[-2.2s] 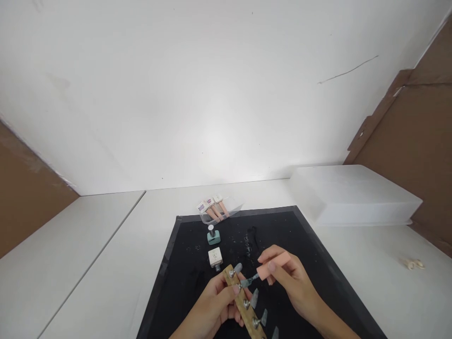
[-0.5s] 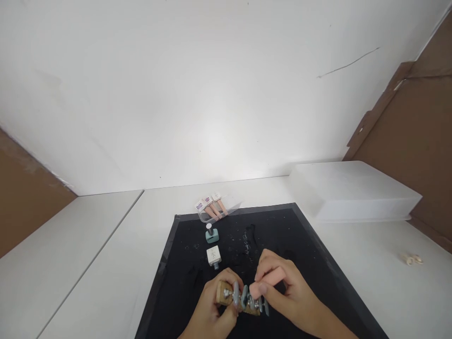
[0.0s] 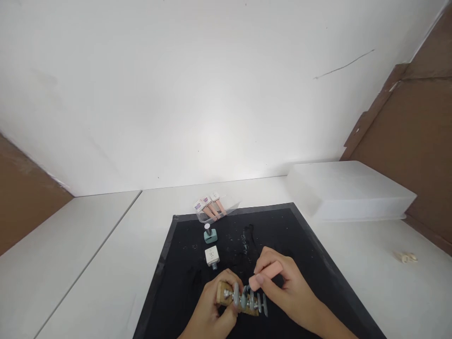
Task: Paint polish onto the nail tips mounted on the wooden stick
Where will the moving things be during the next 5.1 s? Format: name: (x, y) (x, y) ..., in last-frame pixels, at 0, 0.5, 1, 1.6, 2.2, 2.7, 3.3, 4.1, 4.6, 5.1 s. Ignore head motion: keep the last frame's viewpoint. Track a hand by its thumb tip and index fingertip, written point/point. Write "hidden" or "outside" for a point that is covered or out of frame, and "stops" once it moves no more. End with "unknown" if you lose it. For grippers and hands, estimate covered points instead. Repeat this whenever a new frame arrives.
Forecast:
wooden stick with nail tips: (239, 299) (242, 302) (242, 301) (243, 303) (242, 306) (244, 312) (238, 309) (236, 313) (237, 312) (231, 310)
pink-handled nail polish brush: (264, 277) (267, 271) (270, 274) (265, 280) (267, 266) (268, 277) (264, 288) (263, 285) (260, 288) (267, 279)
left hand: (240, 300)/(240, 301) (237, 306)/(243, 303) (239, 309)/(244, 306) (241, 311)/(245, 308) (241, 296)/(240, 301) (239, 295)/(238, 299) (238, 291)/(236, 296) (237, 292)/(238, 296) (238, 295)/(238, 293) (231, 286)/(233, 292)
right hand: (256, 272)/(258, 287) (261, 264)/(266, 287) (261, 264)/(265, 283) (255, 277)/(263, 297) (260, 264)/(264, 283) (260, 271)/(260, 284) (258, 287)/(254, 287) (254, 280)/(254, 291) (257, 292)/(251, 291) (262, 272)/(260, 291)

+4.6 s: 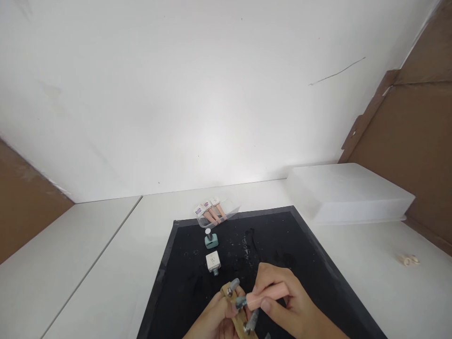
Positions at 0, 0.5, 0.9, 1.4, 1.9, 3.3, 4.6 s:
wooden stick with nail tips: (242, 320) (235, 319) (238, 319) (239, 320) (240, 327) (236, 330) (239, 317)
pink-handled nail polish brush: (264, 297) (270, 287) (264, 289) (262, 290) (271, 284) (266, 283) (271, 284)
left hand: (242, 303)/(242, 301) (235, 295)/(237, 300) (237, 297)/(239, 300) (239, 300)/(239, 299) (242, 314)/(242, 306) (239, 312)/(239, 308) (240, 315)/(238, 319)
right hand: (261, 300)/(255, 299) (265, 280)/(264, 299) (256, 285)/(258, 296) (257, 287)/(255, 290) (263, 271)/(269, 296) (260, 269)/(260, 284) (272, 282)/(261, 285)

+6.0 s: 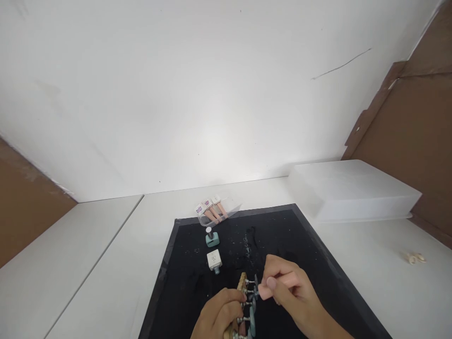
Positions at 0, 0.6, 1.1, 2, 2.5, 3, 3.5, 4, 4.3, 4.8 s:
wooden stick with nail tips: (241, 309) (244, 306) (241, 306) (243, 306) (241, 311) (239, 310) (237, 287) (244, 308) (241, 308) (237, 309)
pink-handled nail polish brush: (275, 285) (275, 297) (277, 297) (276, 303) (276, 283) (273, 281) (271, 263) (277, 264) (268, 271) (268, 270)
left hand: (241, 324)/(245, 319) (245, 324)/(251, 310) (242, 320)/(246, 313) (241, 316)/(249, 316) (241, 321)/(248, 320) (234, 318)/(246, 316) (230, 275)/(232, 277) (232, 273)/(240, 266) (234, 274)/(245, 271) (235, 278)/(246, 272)
right hand: (263, 274)/(271, 305) (259, 286)/(268, 316) (264, 282)/(272, 315) (263, 290)/(272, 325) (266, 266)/(270, 299) (262, 270)/(266, 298) (265, 266)/(254, 256) (272, 260)/(259, 262) (264, 267)/(251, 266) (262, 262)/(251, 267)

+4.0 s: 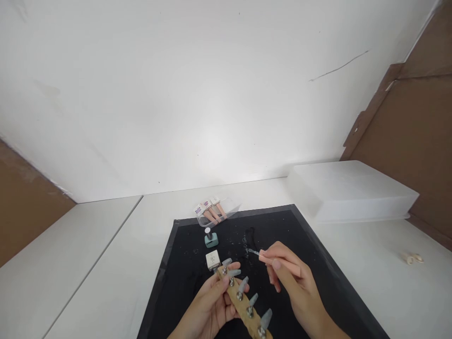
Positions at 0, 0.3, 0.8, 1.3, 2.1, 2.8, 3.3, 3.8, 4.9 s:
wooden stick with nail tips: (244, 306) (240, 307) (236, 307) (236, 309) (236, 311) (234, 312) (237, 306) (237, 307) (240, 306)
pink-handled nail polish brush: (276, 262) (268, 269) (267, 268) (263, 272) (260, 270) (267, 262) (266, 279) (266, 280) (264, 283)
left hand: (231, 271)/(239, 264) (233, 272)/(244, 270) (234, 276)/(246, 271) (233, 278)/(248, 275) (232, 278)/(251, 276) (233, 280)/(250, 280) (236, 276)/(247, 288) (235, 277)/(249, 276) (238, 279)/(249, 272)
right hand: (271, 258)/(259, 260) (263, 265)/(250, 264) (261, 260)/(251, 265) (257, 261)/(246, 270) (253, 263)/(243, 266) (261, 258)/(250, 257) (263, 276)/(247, 279) (255, 275)/(252, 289) (255, 280)/(249, 288)

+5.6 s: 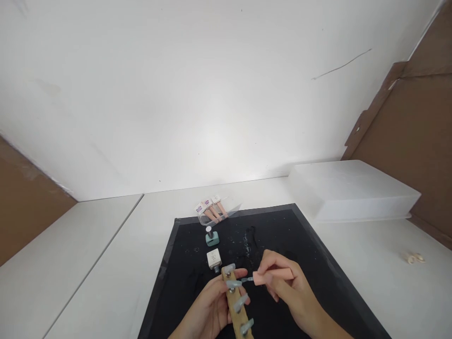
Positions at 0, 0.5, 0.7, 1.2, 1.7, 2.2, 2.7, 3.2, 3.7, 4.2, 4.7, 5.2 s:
pink-handled nail polish brush: (270, 276) (262, 283) (264, 282) (271, 279) (264, 286) (271, 280) (264, 285) (268, 282) (268, 282) (267, 285) (271, 278) (269, 283)
right hand: (261, 272)/(260, 282) (253, 282)/(250, 289) (255, 280)/(254, 290) (260, 275)/(264, 285) (254, 284)/(254, 293) (266, 282)/(267, 288) (255, 282)/(257, 289) (261, 283)/(264, 289) (260, 280)/(265, 289) (260, 284)/(262, 293) (263, 275)/(267, 285) (259, 280)/(264, 291)

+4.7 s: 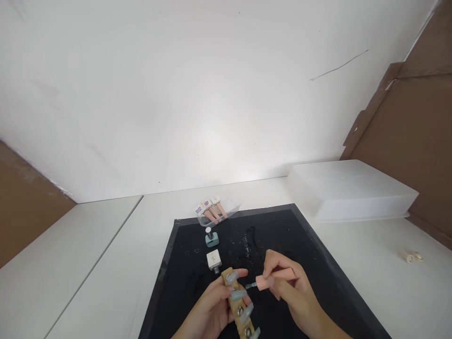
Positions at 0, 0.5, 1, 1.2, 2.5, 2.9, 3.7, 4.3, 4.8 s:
pink-handled nail polish brush: (272, 279) (270, 284) (268, 286) (267, 287) (271, 283) (270, 283) (269, 285) stops
right hand: (263, 275)/(267, 286) (260, 281)/(265, 292) (261, 286)/(261, 296) (260, 286)/(261, 296) (260, 283)/(265, 295) (260, 285)/(264, 296) (260, 284)/(262, 298) (261, 285)/(265, 297) (260, 288)/(261, 298)

